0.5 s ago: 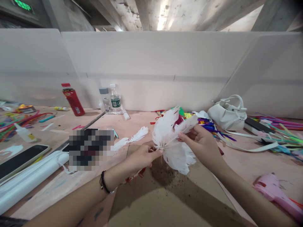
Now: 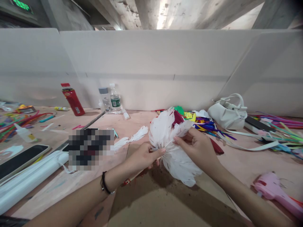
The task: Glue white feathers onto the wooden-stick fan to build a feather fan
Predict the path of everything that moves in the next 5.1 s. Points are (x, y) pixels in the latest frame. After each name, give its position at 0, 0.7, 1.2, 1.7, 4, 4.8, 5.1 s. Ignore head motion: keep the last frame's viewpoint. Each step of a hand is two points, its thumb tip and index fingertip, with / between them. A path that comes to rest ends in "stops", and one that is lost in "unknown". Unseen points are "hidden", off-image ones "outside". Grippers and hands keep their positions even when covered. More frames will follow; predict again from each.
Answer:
white feather fan with wooden handle and red tassel: (169, 151) (173, 156) (172, 155) (160, 141) hidden (168, 162) (168, 162)
left hand: (167, 149)/(160, 162) (164, 152)/(157, 165) (164, 152)/(156, 165) (156, 141)/(153, 153) unknown
right hand: (175, 138)/(176, 137) (187, 126)/(189, 126) (190, 123)/(192, 122) (197, 119)/(195, 118) (169, 153)/(165, 153) (170, 151)/(172, 155) (174, 141)/(169, 142)

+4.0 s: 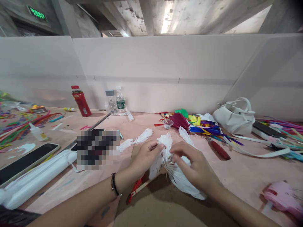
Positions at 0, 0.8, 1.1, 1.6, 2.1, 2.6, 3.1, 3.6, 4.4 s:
right hand: (174, 156)/(170, 156) (175, 154)/(178, 158) (179, 144)/(174, 145) (196, 131)/(198, 128) unknown

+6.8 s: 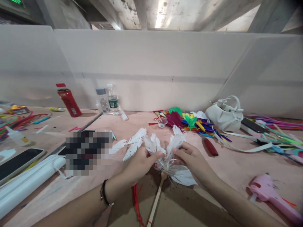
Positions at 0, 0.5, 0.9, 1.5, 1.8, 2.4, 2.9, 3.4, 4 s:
white feather: (173, 146) (172, 148) (170, 148) (172, 147) (170, 151) (169, 203) (180, 155) (180, 149) (167, 137)
white feather: (152, 144) (154, 145) (153, 146) (151, 147) (152, 146) (143, 139) (140, 134) (139, 137) (139, 137)
left hand: (164, 151)/(161, 153) (168, 158)/(162, 160) (169, 159)/(167, 157) (165, 152)/(163, 152) (165, 152)/(163, 146) (154, 144)/(154, 158) (140, 136)/(140, 133) (166, 158)/(165, 164) (166, 156)/(166, 162)
right hand: (171, 148)/(170, 148) (167, 154)/(170, 156) (166, 154)/(168, 158) (170, 150)/(169, 149) (168, 155)/(164, 154) (170, 196)/(154, 190) (175, 158)/(173, 163) (178, 146)/(182, 150) (171, 154)/(169, 154)

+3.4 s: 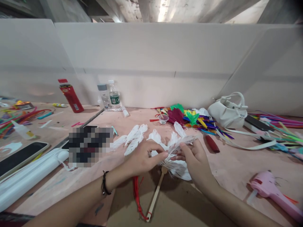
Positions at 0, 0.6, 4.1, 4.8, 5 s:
white feather: (181, 144) (167, 132) (175, 145) hidden hidden
left hand: (166, 153)/(165, 158) (166, 151)/(166, 157) (166, 159)/(169, 158) (162, 161)/(163, 163) (164, 172)/(165, 172)
right hand: (179, 141)/(182, 145) (171, 149)/(170, 149) (218, 204)/(213, 189) (169, 144)/(169, 144) (170, 144)/(174, 145)

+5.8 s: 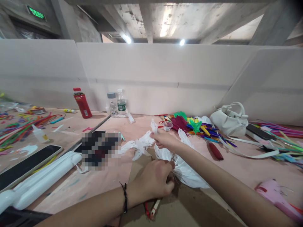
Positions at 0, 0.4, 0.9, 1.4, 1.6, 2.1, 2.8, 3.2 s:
white feather fan with wooden handle and red tassel: (177, 166) (178, 169) (176, 166) (180, 162) (181, 159) (175, 156) (177, 160) (176, 160)
white feather: (148, 138) (148, 139) (147, 137) (160, 122) (179, 115) (194, 135) (185, 138) (184, 139)
left hand: (169, 181)/(171, 179) (172, 180)/(176, 175) (169, 180)/(171, 175) (167, 169)/(170, 169) (168, 164)/(169, 163) (170, 161)/(168, 152) (175, 160)/(175, 161) (176, 159)/(172, 162)

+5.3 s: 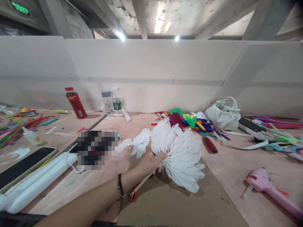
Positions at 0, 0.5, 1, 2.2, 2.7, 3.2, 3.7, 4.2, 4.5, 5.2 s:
white feather fan with wooden handle and red tassel: (173, 156) (173, 156) (169, 154) (173, 157) (174, 161) stops
left hand: (167, 154)/(164, 159) (168, 155)/(165, 153) (165, 152)/(162, 154) (167, 155)/(165, 148) (169, 160)/(167, 159) unknown

